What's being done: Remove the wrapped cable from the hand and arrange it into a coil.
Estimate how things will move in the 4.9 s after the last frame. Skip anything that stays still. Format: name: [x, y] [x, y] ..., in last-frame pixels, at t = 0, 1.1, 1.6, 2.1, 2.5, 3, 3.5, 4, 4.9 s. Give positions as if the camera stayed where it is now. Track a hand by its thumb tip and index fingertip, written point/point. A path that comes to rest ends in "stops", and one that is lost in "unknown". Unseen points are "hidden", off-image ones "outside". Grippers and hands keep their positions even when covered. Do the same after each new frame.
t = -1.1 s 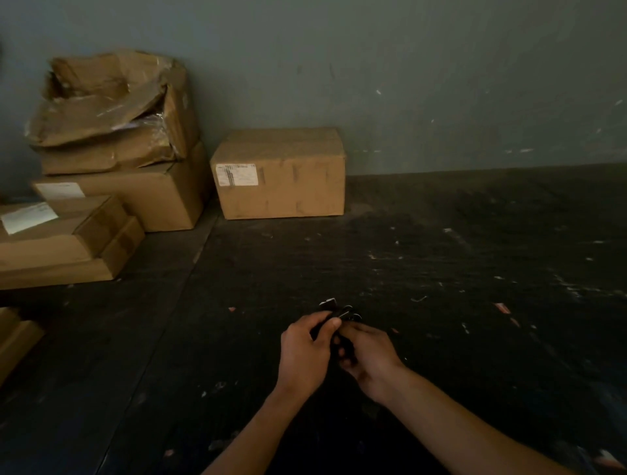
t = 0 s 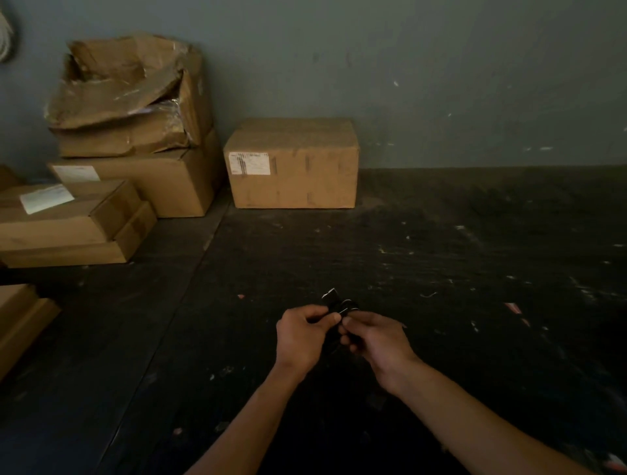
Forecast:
black coiled cable: [337, 318] [338, 348] [335, 353] [344, 313] [355, 313] [367, 346] [371, 353] [370, 363] [343, 341]
black cable tie strap: hidden hidden hidden hidden hidden hidden hidden [456, 413] [360, 315]
left hand: [334, 317]/[340, 314] [342, 337]/[347, 335] [341, 341]/[348, 332] [331, 320]/[334, 310] [334, 304]/[344, 296] [352, 312]/[364, 313] [365, 322]/[381, 314] [371, 331]/[391, 333] [351, 309]/[360, 322]
right hand: [344, 323]/[338, 317] [347, 327]/[342, 324] [346, 332]/[338, 324] [378, 313]/[370, 301] [386, 328]/[378, 313] [399, 369]/[394, 364] [485, 457]/[492, 440] [453, 403]/[452, 399] [362, 312]/[357, 310]

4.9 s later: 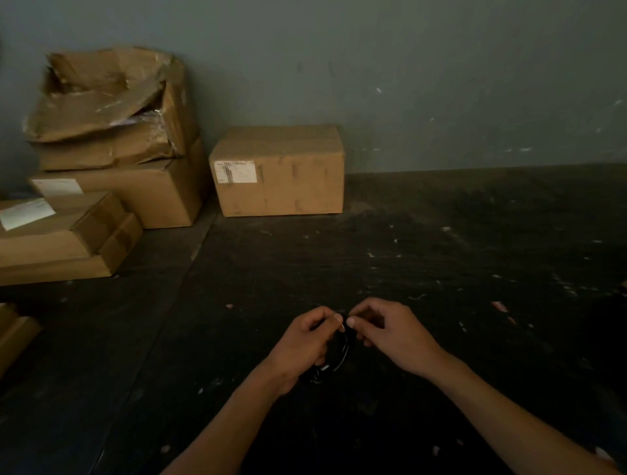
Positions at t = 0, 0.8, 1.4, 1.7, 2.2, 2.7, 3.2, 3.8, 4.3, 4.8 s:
black coiled cable: [331, 348] [327, 349] [315, 333] [315, 333] [317, 318] [315, 322] [328, 319] [311, 317] [320, 317] [320, 336]
black cable tie strap: [347, 321] [337, 313] [334, 302] [332, 312] [335, 345] [333, 330] [329, 324] [321, 317] [325, 309] [326, 320]
left hand: [338, 316]/[347, 328] [328, 307]/[339, 327] [314, 296]/[321, 314] [317, 298]/[324, 317] [308, 296]/[309, 289] [303, 296]/[310, 294] [318, 300]/[325, 295] [312, 311]/[314, 298] [320, 314]/[310, 295] [326, 332]/[318, 311]
right hand: [348, 318]/[344, 317] [343, 317]/[336, 305] [350, 302]/[347, 300] [336, 312]/[334, 305] [326, 340]/[324, 340] [332, 324]/[327, 326] [323, 319]/[319, 322] [325, 324]/[322, 314] [331, 312]/[325, 303] [330, 320]/[324, 318]

